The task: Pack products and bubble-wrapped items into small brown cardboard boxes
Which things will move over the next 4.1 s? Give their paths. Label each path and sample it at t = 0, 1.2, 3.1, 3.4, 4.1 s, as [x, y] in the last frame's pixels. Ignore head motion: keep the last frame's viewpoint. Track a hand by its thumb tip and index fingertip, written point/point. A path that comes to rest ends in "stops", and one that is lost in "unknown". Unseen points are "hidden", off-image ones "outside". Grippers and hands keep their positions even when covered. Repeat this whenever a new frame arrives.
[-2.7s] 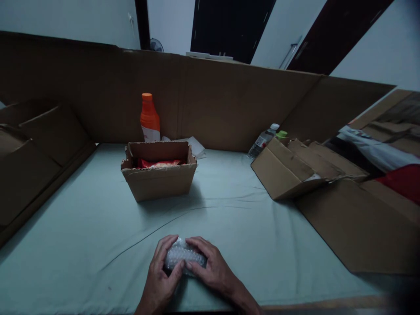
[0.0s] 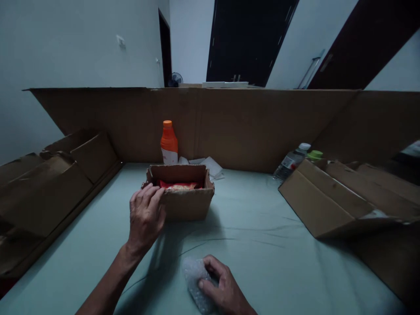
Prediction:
small bubble wrap bundle: [197, 282] [175, 204] outside stops
small cardboard box with red packets: [180, 196] [178, 205] [182, 243] [246, 276] outside
left hand: [161, 205]/[165, 191] [155, 224]/[163, 219] unknown
right hand: [202, 283]/[203, 279] [180, 199]/[179, 201] [226, 294]/[236, 225] outside/[326, 286] outside

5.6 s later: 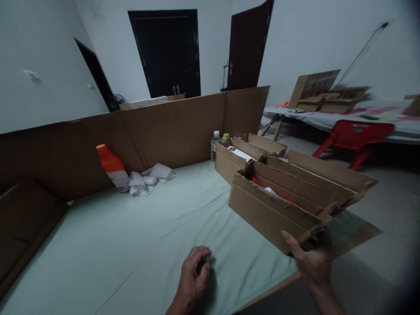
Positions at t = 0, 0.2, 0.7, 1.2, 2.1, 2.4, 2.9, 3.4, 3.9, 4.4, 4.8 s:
left hand: [207, 263]/[211, 255] [207, 271]/[211, 262] [206, 272]/[211, 263] [207, 273]/[211, 263] [207, 274]/[212, 264] [206, 275]/[211, 264] [205, 278]/[211, 265] [204, 289]/[209, 274] [169, 295]/[177, 283] [156, 286]/[163, 279] [151, 296]/[158, 288]
right hand: [282, 226]/[297, 219] [283, 228]/[298, 221] [281, 228]/[295, 222] [281, 227]/[298, 220] [278, 235]/[289, 232] [278, 237]/[289, 235] [281, 257]/[289, 253] [235, 267]/[235, 271] [192, 267]/[190, 271] [172, 235]/[175, 240] [165, 236]/[160, 231]

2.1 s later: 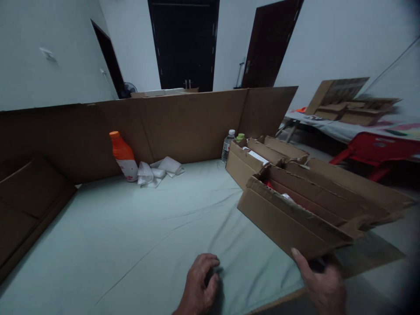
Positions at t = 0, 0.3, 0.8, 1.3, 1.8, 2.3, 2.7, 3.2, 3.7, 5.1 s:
left hand: [216, 275]/[221, 266] [215, 276]/[221, 266] [214, 279]/[220, 267] [212, 290]/[219, 276] [177, 291]/[185, 280] [164, 280]/[171, 274] [159, 290]/[166, 282] [148, 242]/[153, 232] [145, 243]/[151, 236] [143, 247]/[149, 241]
right hand: [294, 245]/[305, 243] [294, 248]/[305, 247] [294, 268]/[303, 265] [247, 273]/[246, 276] [201, 266]/[199, 270] [181, 231]/[183, 236] [173, 231]/[169, 225] [176, 228]/[172, 217] [172, 233]/[167, 222] [168, 219]/[164, 218]

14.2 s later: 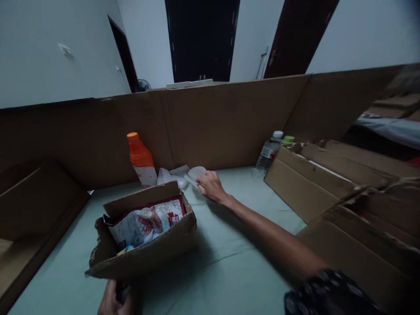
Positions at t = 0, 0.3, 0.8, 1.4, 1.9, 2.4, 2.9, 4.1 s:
bubble wrap strip: [197, 177] [236, 255] outside outside outside outside outside outside
right hand: [200, 186]/[197, 186] [242, 271]/[231, 267] [230, 287]/[219, 264] [226, 254]/[219, 238] [224, 258]/[216, 257] [216, 271]/[206, 254] outside outside

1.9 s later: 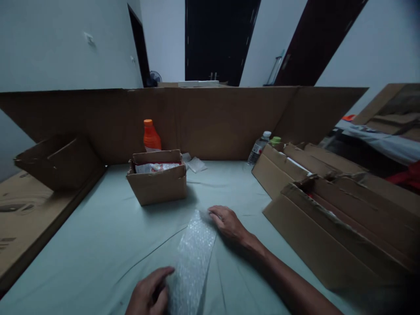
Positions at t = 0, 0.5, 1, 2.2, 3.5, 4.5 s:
bubble wrap strip: [194, 260] [178, 255] [181, 239] [172, 254] [176, 286] [155, 174]
right hand: [210, 214]/[204, 214] [202, 219]/[197, 210] [190, 286]/[182, 265] [191, 294]/[180, 279] [185, 284]/[183, 275] [159, 172]/[161, 175]

